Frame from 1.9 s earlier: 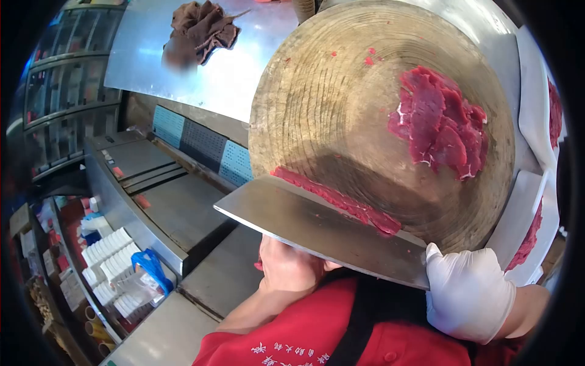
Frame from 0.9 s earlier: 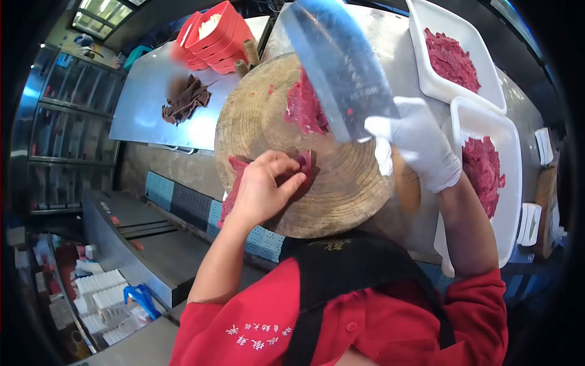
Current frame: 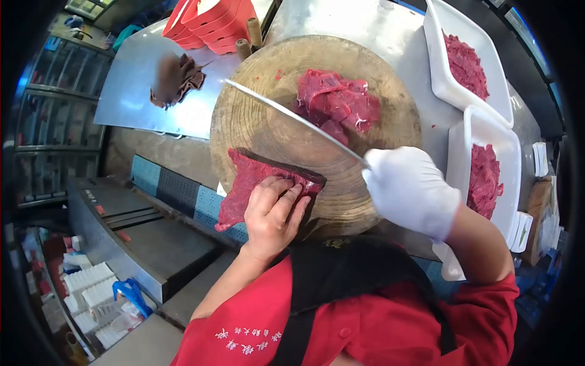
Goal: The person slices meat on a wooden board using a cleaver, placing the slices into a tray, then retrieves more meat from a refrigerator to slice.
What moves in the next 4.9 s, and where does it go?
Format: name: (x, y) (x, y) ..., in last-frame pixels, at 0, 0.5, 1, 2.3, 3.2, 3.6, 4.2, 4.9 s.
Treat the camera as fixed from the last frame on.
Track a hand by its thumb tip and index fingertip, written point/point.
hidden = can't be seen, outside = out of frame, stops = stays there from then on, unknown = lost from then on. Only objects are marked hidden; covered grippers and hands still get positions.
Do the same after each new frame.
steel cleaver: (297, 121) (305, 205) (269, 189) (205, 146) (393, 107) (460, 100) (306, 202) (264, 183)
chunk of raw beef: (258, 183) (265, 166) (259, 159) (233, 156) (302, 204) (302, 204) (266, 169) (262, 162)
thin beef slice: hidden hidden hidden hidden (325, 107) (338, 116) stops
left hand: (303, 197)/(300, 185) (299, 207)/(293, 193) (289, 198)/(284, 188) (277, 196)/(268, 173) (327, 102)/(336, 94) (284, 81)/(281, 64) (295, 207)/(295, 196) (300, 204)/(287, 191)
right hand: (374, 186)/(374, 183) (407, 233)/(405, 214) (366, 207)/(372, 201) (263, 181)/(270, 170) (426, 181)/(417, 188) (458, 173)/(450, 172) (404, 232)/(404, 217) (362, 206)/(364, 194)

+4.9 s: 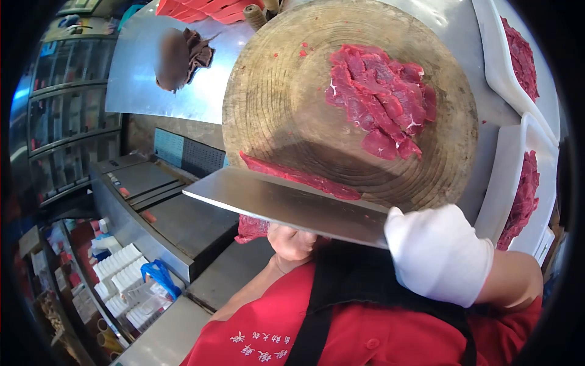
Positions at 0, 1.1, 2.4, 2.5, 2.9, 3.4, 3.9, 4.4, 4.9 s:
steel cleaver: (288, 205) (261, 195) (491, 165) (490, 164) (538, 164) (337, 230) (323, 224) (277, 203) (303, 208)
chunk of raw beef: (285, 176) (280, 174) (351, 343) (351, 343) (351, 343) (286, 236) (288, 193) (291, 186) (280, 172)
thin beef slice: hidden (288, 172) (405, 146) (400, 139) (388, 114) stops
left hand: (332, 226)/(316, 207) (309, 223)/(298, 198) (429, 165)/(459, 102) (436, 148)/(460, 114) (350, 79)/(346, 54) (327, 221)/(322, 213) (314, 232)/(315, 215) (334, 219)/(317, 202) (320, 222)/(290, 191)
right hand: (402, 244)/(407, 230) (370, 228)/(363, 196) (491, 239)/(487, 246) (495, 232)/(490, 242) (512, 246)/(504, 247) (431, 276)/(439, 272) (429, 266)/(428, 241) (381, 250)/(389, 238) (409, 240)/(410, 226)

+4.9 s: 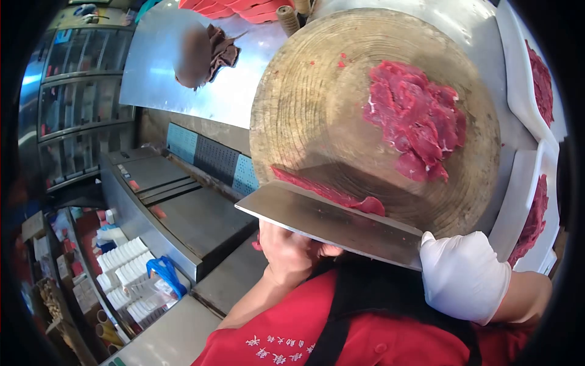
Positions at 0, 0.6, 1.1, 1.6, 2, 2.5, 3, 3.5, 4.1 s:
steel cleaver: (331, 224) (244, 171) (458, 197) hidden (449, 186) (361, 253) (338, 244) (312, 229) (300, 216)
chunk of raw beef: (315, 189) (311, 227) (348, 245) (348, 245) (347, 246) (325, 204) (326, 202) (327, 205) (318, 198)
thin beef slice: (338, 194) (361, 190) (389, 185) (424, 128) (421, 132) (417, 136) stops
left hand: (347, 239)/(320, 207) (344, 241)/(320, 211) (412, 211)/(435, 158) (400, 94)/(403, 72) (330, 219)/(325, 216) (348, 241)/(348, 239) (317, 250)/(323, 230) (351, 244)/(333, 224) (341, 230)/(317, 211)
right hand: (430, 262)/(432, 249) (335, 236)/(342, 221) (473, 274)/(466, 279) (532, 250)/(525, 240) (470, 281)/(473, 281) (447, 299)/(453, 282) (434, 281)/(441, 278) (405, 280)/(413, 266) (397, 263)/(400, 242)

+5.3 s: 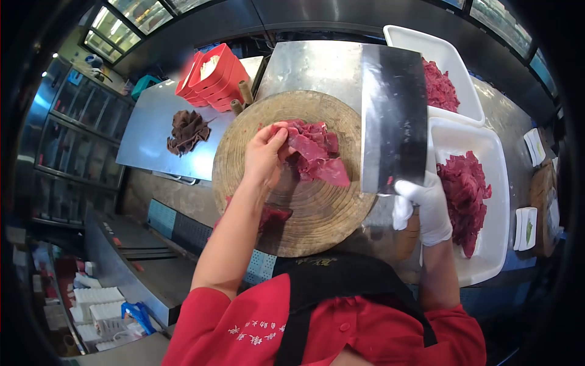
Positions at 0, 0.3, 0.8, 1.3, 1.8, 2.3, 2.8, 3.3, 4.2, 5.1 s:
steel cleaver: (394, 119) (359, 119) (270, 223) (255, 221) (232, 204) (247, 218) (219, 165) (311, 149) (275, 184) (245, 219)
chunk of raw beef: (270, 216) (270, 216) (245, 198) (245, 190) (244, 191) (240, 193) (238, 202) (249, 215) (256, 209) (245, 198)
thin beef slice: hidden hidden hidden hidden hidden (254, 203) (267, 189) (283, 172) (311, 158) (311, 158)
left hand: (284, 131)/(285, 122) (244, 152)/(236, 140) (272, 233)/(265, 221) (260, 226)/(264, 223) (271, 225)/(257, 212) (263, 223)/(247, 209) (262, 221)/(241, 204) (285, 165)/(295, 147) (256, 211)/(249, 201) (264, 229)/(257, 219)
right hand: (398, 184)/(396, 190) (381, 193)/(378, 196) (346, 243)/(349, 235) (326, 232)/(326, 221) (293, 224)/(298, 217) (309, 221)/(310, 211) (260, 191)/(264, 185) (345, 210)/(342, 211) (341, 226)/(352, 227) (314, 229)/(315, 219)

